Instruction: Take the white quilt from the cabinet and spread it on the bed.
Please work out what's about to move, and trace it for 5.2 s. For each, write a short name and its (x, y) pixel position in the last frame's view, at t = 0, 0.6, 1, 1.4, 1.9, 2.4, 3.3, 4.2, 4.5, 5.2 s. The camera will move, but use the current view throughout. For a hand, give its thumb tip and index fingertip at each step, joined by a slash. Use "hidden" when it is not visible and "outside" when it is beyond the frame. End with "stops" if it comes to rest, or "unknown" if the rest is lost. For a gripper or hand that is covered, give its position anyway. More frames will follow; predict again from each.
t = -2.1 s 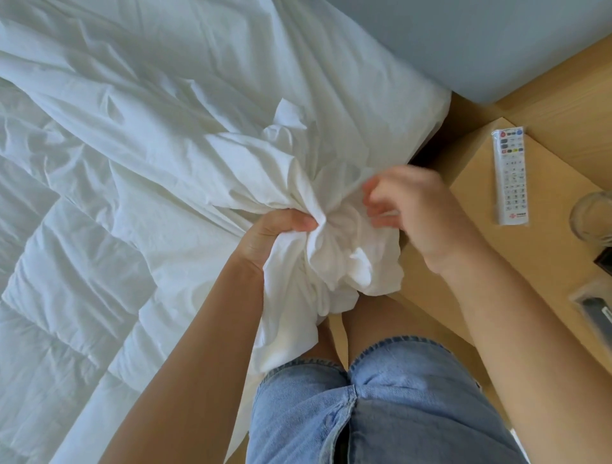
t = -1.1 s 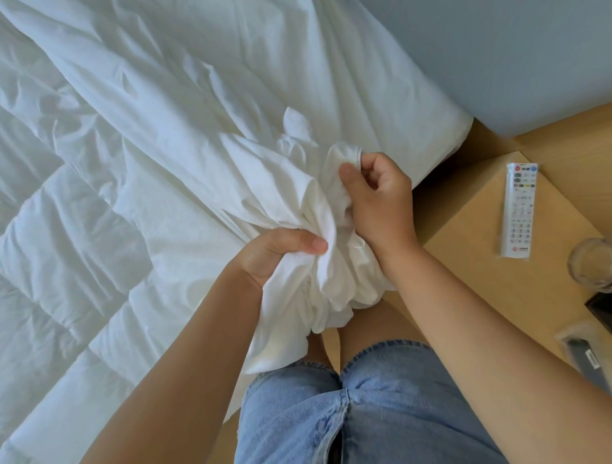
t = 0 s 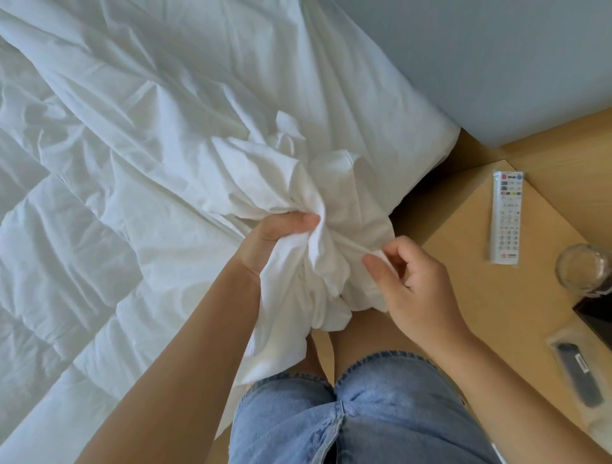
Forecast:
white duvet cover: (268, 177) (277, 183) (261, 187) (255, 182) (248, 175) (251, 177) (264, 155) outside (280, 89) (313, 193)
white padded quilt: (67, 268) (67, 268) (67, 268) (67, 268) (67, 268) (67, 268) (67, 268) (67, 268) (67, 268) (163, 314)
left hand: (319, 227)/(327, 223) (322, 239)/(339, 230) (321, 242)/(357, 227) unknown
right hand: (360, 259)/(372, 266) (332, 222)/(352, 218) (311, 206)/(317, 220) unknown

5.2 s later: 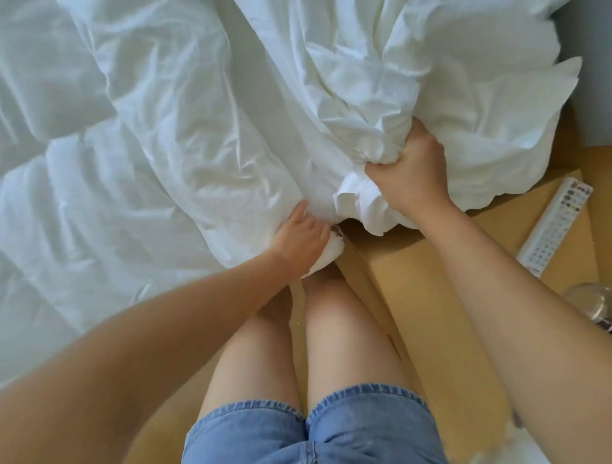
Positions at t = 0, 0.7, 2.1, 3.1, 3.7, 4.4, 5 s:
white duvet cover: (392, 96) outside outside (334, 7) (332, 24) outside (259, 29)
white padded quilt: (124, 172) hidden outside outside outside hidden hidden
left hand: (312, 259)/(323, 220) outside (298, 106)/(300, 109) (311, 97)/(298, 74) (295, 88)/(275, 68) (307, 77)/(278, 57) (228, 106)/(197, 69)
right hand: (371, 157)/(382, 141) (432, 84)/(459, 30) (317, 129)/(328, 94) (325, 114)/(305, 113) (297, 102)/(295, 120) (405, 80)/(423, 113) (327, 154)/(322, 136)

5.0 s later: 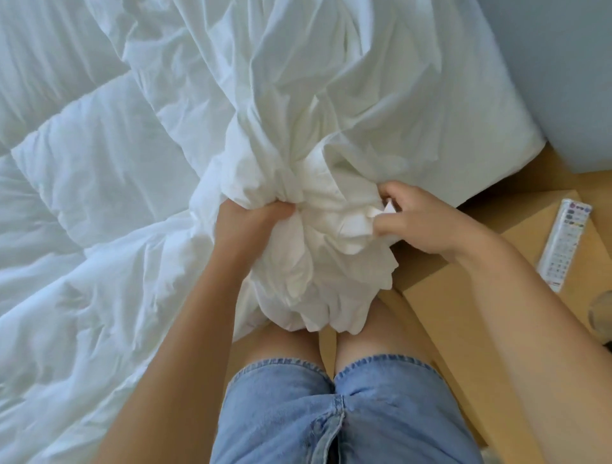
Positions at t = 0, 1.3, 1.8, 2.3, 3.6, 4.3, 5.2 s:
white duvet cover: (311, 158) (262, 171) (271, 171) (290, 130) (299, 153) (292, 145) (254, 181)
white padded quilt: (110, 225) (28, 238) (41, 211) (60, 199) stops
left hand: (296, 203)/(272, 180) (211, 182)/(227, 188) (224, 175)/(167, 161) (297, 158)/(292, 168) (310, 187)/(283, 206) (314, 165)/(280, 194) (251, 274)/(186, 265)
right hand: (361, 225)/(355, 211) (305, 182)/(347, 184) (304, 254)/(308, 243) (314, 215)/(313, 227) (355, 182)/(353, 205) (351, 183)/(352, 202) (302, 222)/(328, 224)

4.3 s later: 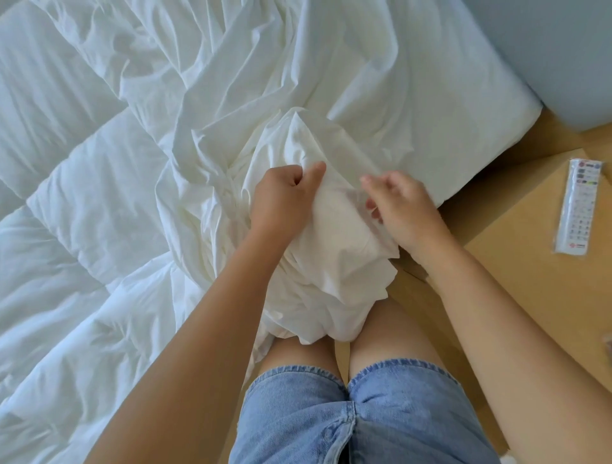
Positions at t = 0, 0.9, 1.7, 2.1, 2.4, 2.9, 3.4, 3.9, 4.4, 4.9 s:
white duvet cover: (296, 148) (263, 189) (258, 210) (244, 246) (252, 263) (229, 260) (190, 306) (183, 322) (206, 262) (170, 248)
left hand: (320, 164)/(292, 197) (274, 281)/(208, 284) (285, 268)/(269, 246) (241, 298)/(214, 298) (202, 340)/(174, 352) (210, 346)/(194, 330) (158, 339)/(152, 357) (132, 415)/(127, 403) (173, 242)/(120, 229) (151, 229)/(114, 242)
right hand: (359, 175)/(363, 194) (317, 222)/(341, 221) (316, 237)/(295, 222) (330, 240)/(319, 232) (367, 224)/(355, 215) (252, 296)/(261, 298) (249, 314)/(231, 303) (287, 350)/(296, 331) (203, 250)/(231, 221) (96, 164)/(135, 167)

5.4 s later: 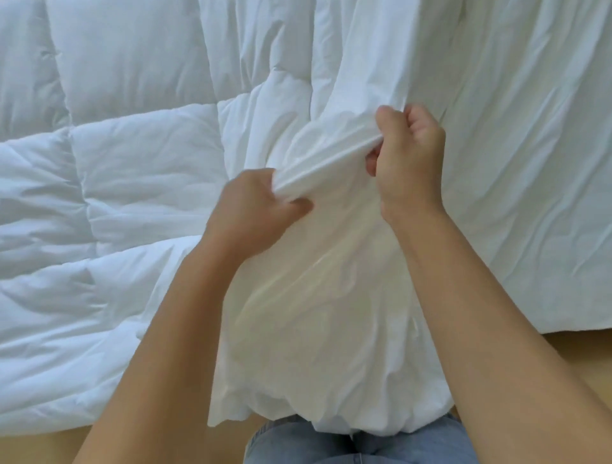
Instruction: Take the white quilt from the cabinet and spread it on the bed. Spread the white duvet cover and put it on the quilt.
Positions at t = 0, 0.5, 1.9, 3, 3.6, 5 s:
white duvet cover: (335, 239) (304, 238) hidden hidden hidden hidden
left hand: (313, 201)/(286, 206) (227, 308)/(200, 284) outside outside outside outside
right hand: (376, 110)/(394, 133) (257, 299)/(259, 279) outside outside outside outside

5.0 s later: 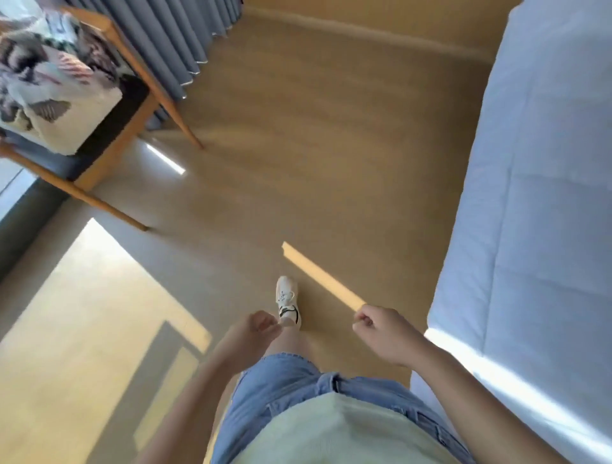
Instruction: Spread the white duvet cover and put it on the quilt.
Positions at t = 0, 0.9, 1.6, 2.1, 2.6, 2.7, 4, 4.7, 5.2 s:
left hand: (280, 326)/(277, 331) (481, 15)/(479, 19) outside outside outside outside outside outside outside
right hand: (355, 323)/(355, 329) (527, 17)/(520, 28) outside outside outside outside outside outside outside

